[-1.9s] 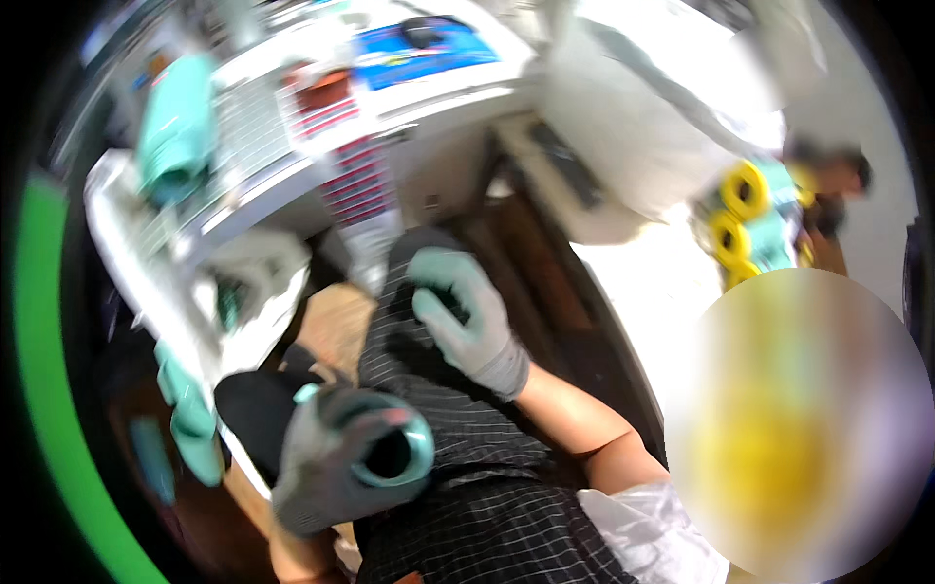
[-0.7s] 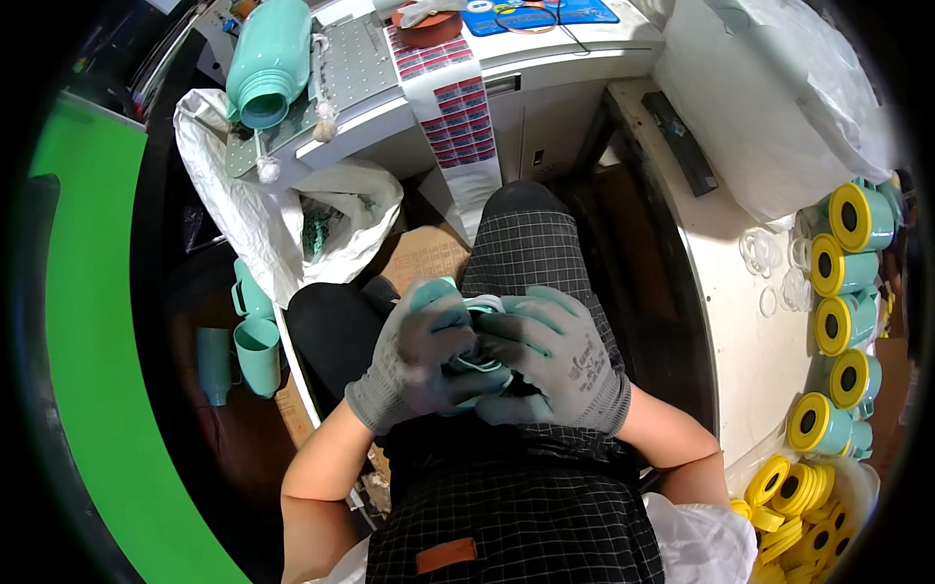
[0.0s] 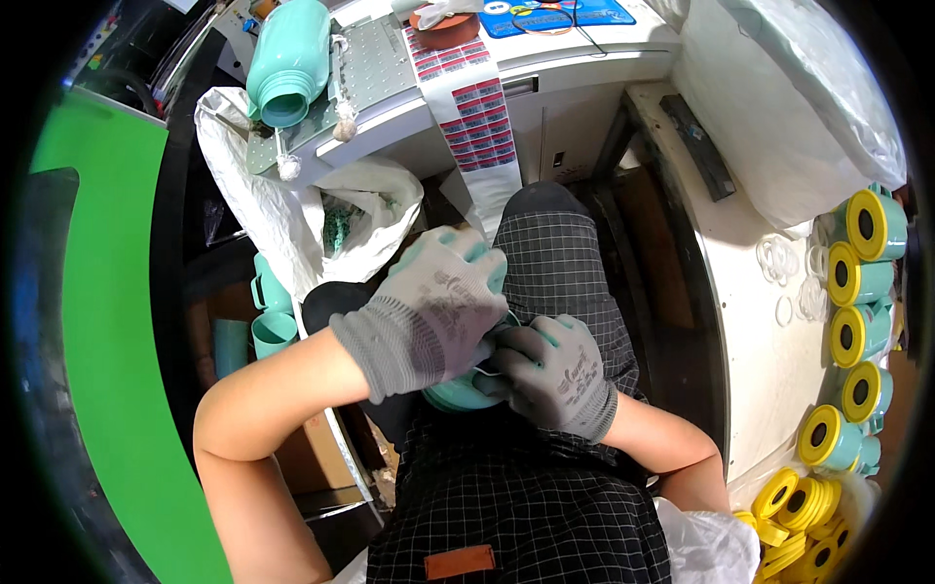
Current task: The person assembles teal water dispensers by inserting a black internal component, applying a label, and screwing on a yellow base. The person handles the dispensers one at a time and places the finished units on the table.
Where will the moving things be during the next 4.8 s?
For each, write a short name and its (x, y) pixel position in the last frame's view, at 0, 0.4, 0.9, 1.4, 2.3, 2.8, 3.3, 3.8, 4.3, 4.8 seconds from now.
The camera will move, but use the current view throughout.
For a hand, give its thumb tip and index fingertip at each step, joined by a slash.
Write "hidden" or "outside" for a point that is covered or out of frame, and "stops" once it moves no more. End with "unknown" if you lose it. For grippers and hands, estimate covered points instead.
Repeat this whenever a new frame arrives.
teal dispenser jug: (465, 377) (477, 383) (572, 346) (632, 265) (611, 271) (643, 251) (458, 31) (267, 63) (283, 59) (283, 59)
teal dispenser jug: (289, 61) (289, 61) (289, 61) (289, 61) (289, 61) (289, 61) (213, 175) (354, 373) (437, 377) (462, 354)
small red and white label: hidden hidden hidden hidden (562, 234) (636, 188) outside hidden hidden hidden
white plastic ring: (505, 333) (512, 351) hidden hidden hidden hidden hidden hidden hidden hidden
left hand: (479, 337)/(474, 317) (504, 319)/(515, 300) (535, 300)/(518, 242) (460, 148)/(432, 121) (548, 228)/(552, 230) (367, 171)/(324, 134) (276, 249)/(205, 218) (436, 369)/(383, 291) (408, 375)/(386, 298) (421, 300)/(406, 247)
right hand: (490, 386)/(499, 365) (500, 393)/(515, 374) (682, 360)/(657, 340) (628, 371)/(696, 320) (594, 376)/(670, 339) (653, 356)/(722, 304) (551, 147)/(602, 46) (311, 103)/(270, 87) (331, 203)/(308, 161) (778, 409)/(790, 408)

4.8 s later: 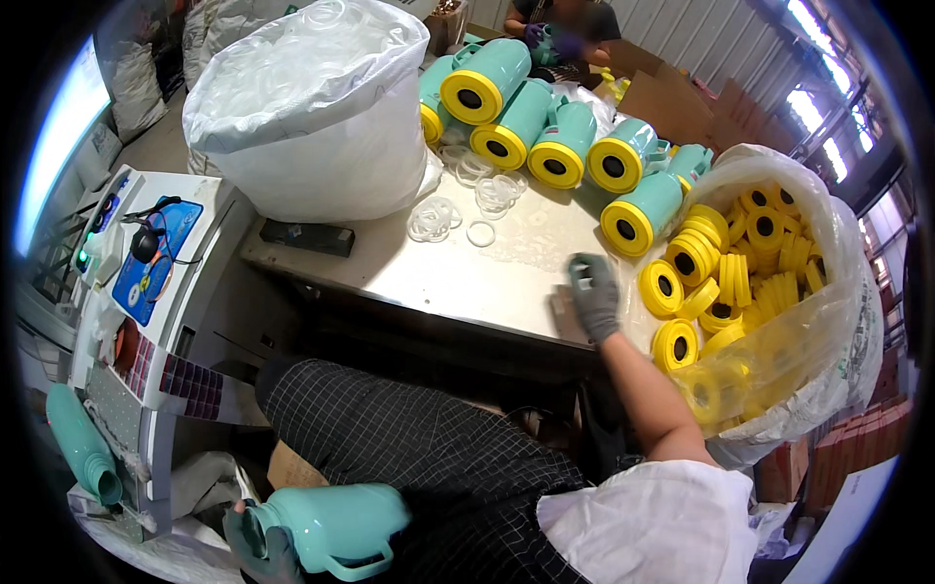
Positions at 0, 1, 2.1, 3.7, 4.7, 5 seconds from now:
teal dispenser jug: (333, 529) (284, 485) (565, 87) (591, 111) stops
teal dispenser jug: outside outside hidden (355, 517) (378, 526) (388, 553)
yellow round base: hidden (203, 455) (542, 162) (579, 124) stops
teal plastic scrap: hidden hidden hidden hidden (395, 506) (231, 516)
left hand: (277, 526)/(238, 506) (255, 543)/(253, 523) (368, 486)/(281, 457) (320, 583)/(259, 581) (403, 525)/(343, 487) (405, 574)/(324, 547)
right hand: (572, 271)/(579, 257) (299, 442)/(266, 382) (538, 150)/(541, 129) (330, 497)/(299, 455) (410, 491)/(404, 498) (265, 513)/(212, 484)

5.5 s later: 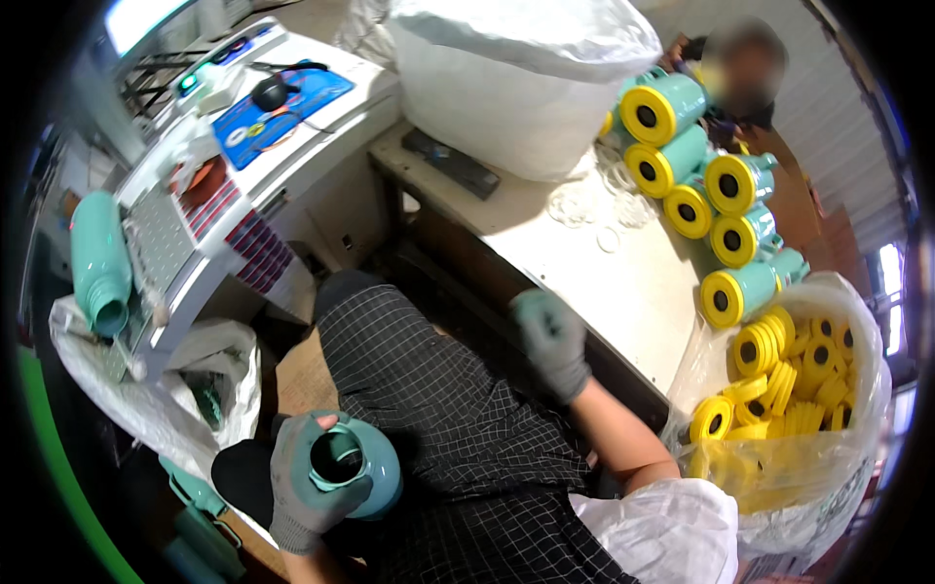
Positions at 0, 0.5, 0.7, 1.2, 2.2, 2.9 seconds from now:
teal dispenser jug: (355, 467) (377, 450) (352, 454) (351, 466) (353, 483) (434, 336)
white plastic ring: (608, 239) (428, 309) (340, 397) (326, 449) (346, 443) hidden
left hand: (360, 489)/(329, 428) (401, 457)/(328, 384) (381, 462)/(351, 422) (381, 479)/(349, 470) (336, 458)/(330, 442) (284, 332)/(261, 314)
right hand: (525, 310)/(519, 302) (459, 332)/(455, 321) (374, 443)/(372, 420) (394, 501)/(358, 466) (369, 493)/(369, 469) (549, 336)/(514, 320)

